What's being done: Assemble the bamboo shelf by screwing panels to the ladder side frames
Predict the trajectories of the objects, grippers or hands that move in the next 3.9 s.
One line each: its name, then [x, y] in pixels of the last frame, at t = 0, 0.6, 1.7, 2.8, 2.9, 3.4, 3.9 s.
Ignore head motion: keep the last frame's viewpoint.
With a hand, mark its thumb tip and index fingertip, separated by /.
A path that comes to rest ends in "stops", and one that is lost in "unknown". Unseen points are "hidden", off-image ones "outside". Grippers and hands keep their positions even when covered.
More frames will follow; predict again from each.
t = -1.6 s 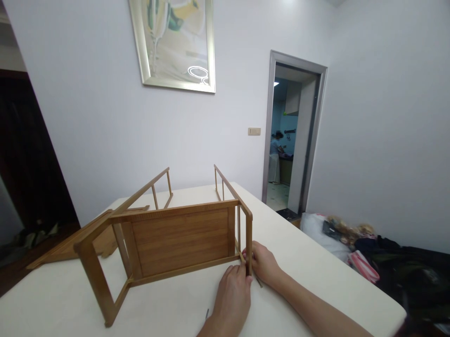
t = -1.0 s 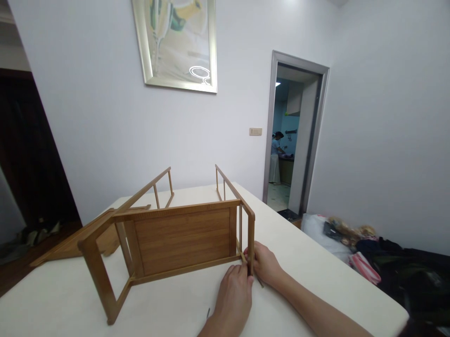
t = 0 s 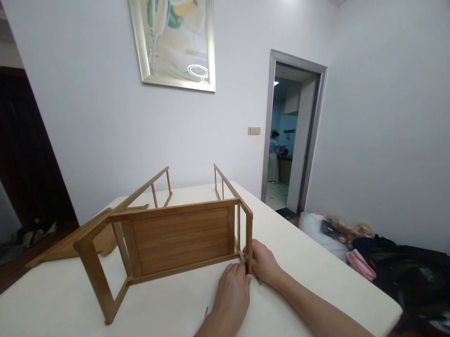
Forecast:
bamboo ladder side frame: [233, 220] [234, 220] [234, 218] [235, 218] [236, 218] [240, 221] [249, 219]
left hand: [245, 274]/[251, 269] [246, 274]/[251, 267] [249, 273]/[251, 278] [251, 275]/[252, 280] [252, 275]/[255, 281] [248, 273]/[252, 270] [200, 206]/[193, 201]
right hand: [247, 254]/[245, 254] [248, 256]/[245, 254] [266, 288]/[257, 290] [259, 275]/[259, 259] [256, 266]/[256, 249] [252, 261]/[249, 259] [253, 265]/[252, 262]

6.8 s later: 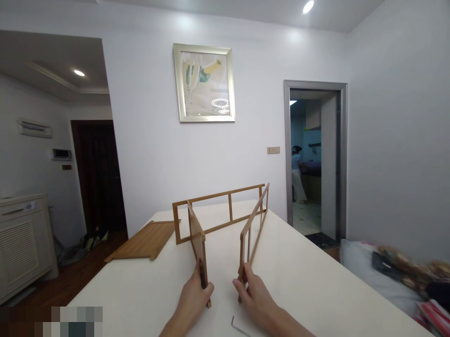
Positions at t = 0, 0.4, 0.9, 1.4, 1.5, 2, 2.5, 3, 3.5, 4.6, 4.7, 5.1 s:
bamboo ladder side frame: [253, 232] [256, 239] [254, 237] [251, 240] [253, 239] [254, 241] [256, 252] stops
left hand: [207, 282]/[200, 258] [211, 285]/[208, 261] [227, 289]/[223, 272] [221, 288]/[224, 292] [221, 289]/[225, 293] [197, 295]/[199, 300] [184, 297]/[185, 304] [180, 295]/[181, 302] [184, 294]/[184, 301] [180, 295]/[170, 286] [179, 302]/[173, 298] outside
right hand: [235, 279]/[237, 276] [231, 291]/[233, 284] [230, 295]/[228, 286] [254, 273]/[243, 261] [258, 272]/[246, 257] [248, 277]/[241, 279] [243, 291]/[240, 296] [242, 294]/[237, 299] [244, 292]/[241, 299] [242, 295]/[238, 296] stops

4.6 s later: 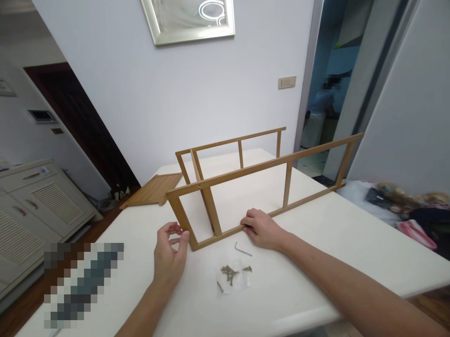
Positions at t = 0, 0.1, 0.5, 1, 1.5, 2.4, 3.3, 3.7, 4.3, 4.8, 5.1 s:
bamboo ladder side frame: [264, 193] [266, 193] [264, 193] [263, 194] [265, 193] [265, 193] [273, 191] stops
brass screw: hidden hidden hidden hidden hidden hidden hidden [209, 216] [201, 190] stops
left hand: [185, 231]/[175, 225] [184, 237]/[178, 234] [230, 281]/[234, 271] [230, 271]/[231, 263] [209, 245]/[211, 250] [243, 254]/[247, 261] [229, 231]/[237, 230] [205, 216]/[212, 210] [203, 198]/[206, 195] [202, 192]/[205, 189] [200, 188]/[203, 186]

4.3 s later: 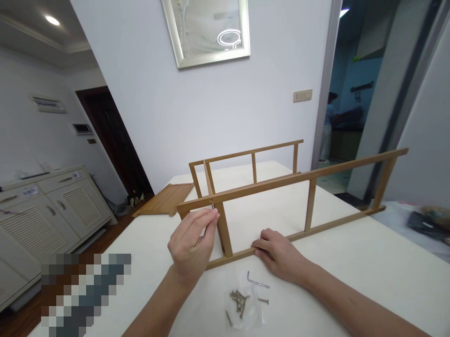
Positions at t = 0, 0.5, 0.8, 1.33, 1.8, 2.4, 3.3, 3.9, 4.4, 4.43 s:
bamboo ladder side frame: [290, 210] [290, 209] [290, 208] [293, 209] [293, 203] [275, 193] [278, 195] [283, 199] [289, 209] [289, 208]
bamboo panel with attached side frame: [212, 192] [212, 192] [212, 192] [212, 192] [197, 179] [192, 174] [196, 174] [199, 178] [196, 203] [196, 202]
left hand: [215, 215]/[219, 213] [214, 209]/[217, 205] [212, 204]/[216, 202] [210, 200]/[216, 200] [209, 199]/[217, 197] [207, 196]/[217, 192] [208, 197]/[210, 184] [207, 199]/[213, 188] [205, 198]/[214, 191] [204, 198]/[214, 192]
right hand: [258, 248]/[255, 252] [257, 248]/[255, 252] [257, 248]/[255, 253] [256, 248]/[249, 244] [220, 193]/[207, 186] [218, 202]/[205, 195] [223, 200]/[205, 195] [214, 197]/[204, 195] [213, 198]/[202, 199] [213, 198]/[202, 199]

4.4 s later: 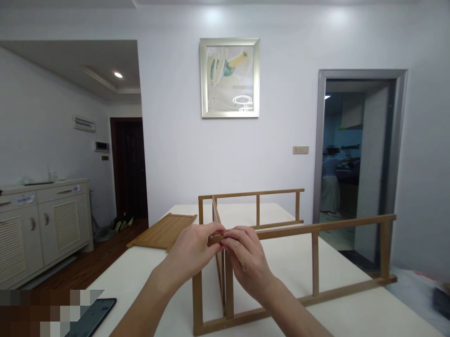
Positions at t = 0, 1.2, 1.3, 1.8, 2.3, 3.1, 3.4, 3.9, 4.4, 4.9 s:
bamboo ladder side frame: [299, 265] [285, 263] stops
bamboo panel with attached side frame: [219, 246] [221, 251] [222, 251] [222, 252] [218, 252] [217, 250] [216, 251] [211, 252] stops
left hand: [219, 240]/[228, 235] [222, 245]/[228, 237] [222, 246]/[227, 236] [222, 245]/[228, 237] [223, 244]/[230, 240] [222, 246]/[230, 241] [222, 246]/[231, 241] [220, 246]/[227, 243] [227, 249]/[226, 240] [219, 247]/[228, 241]
right hand: [229, 243]/[220, 243] [231, 246]/[229, 252] [231, 247]/[229, 252] [229, 245]/[226, 251] [227, 243]/[224, 249] [231, 245]/[224, 252] [231, 246]/[225, 256] [226, 246]/[226, 258] [222, 245]/[230, 257] [227, 246]/[220, 242]

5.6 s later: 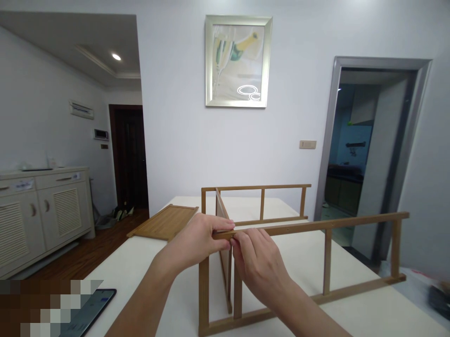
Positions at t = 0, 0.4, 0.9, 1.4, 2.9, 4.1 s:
bamboo panel with attached side frame: [224, 248] [223, 248] [224, 249] [235, 242] stops
left hand: [229, 243]/[238, 236] [231, 241]/[239, 239] [230, 243]/[239, 226] [230, 241]/[236, 227] [233, 239]/[244, 234] [234, 238]/[242, 236]
right hand: [237, 241]/[233, 246] [233, 237]/[236, 251] [242, 277]/[253, 293] [270, 286]/[269, 289] [268, 293]/[268, 303] [267, 293]/[268, 304]

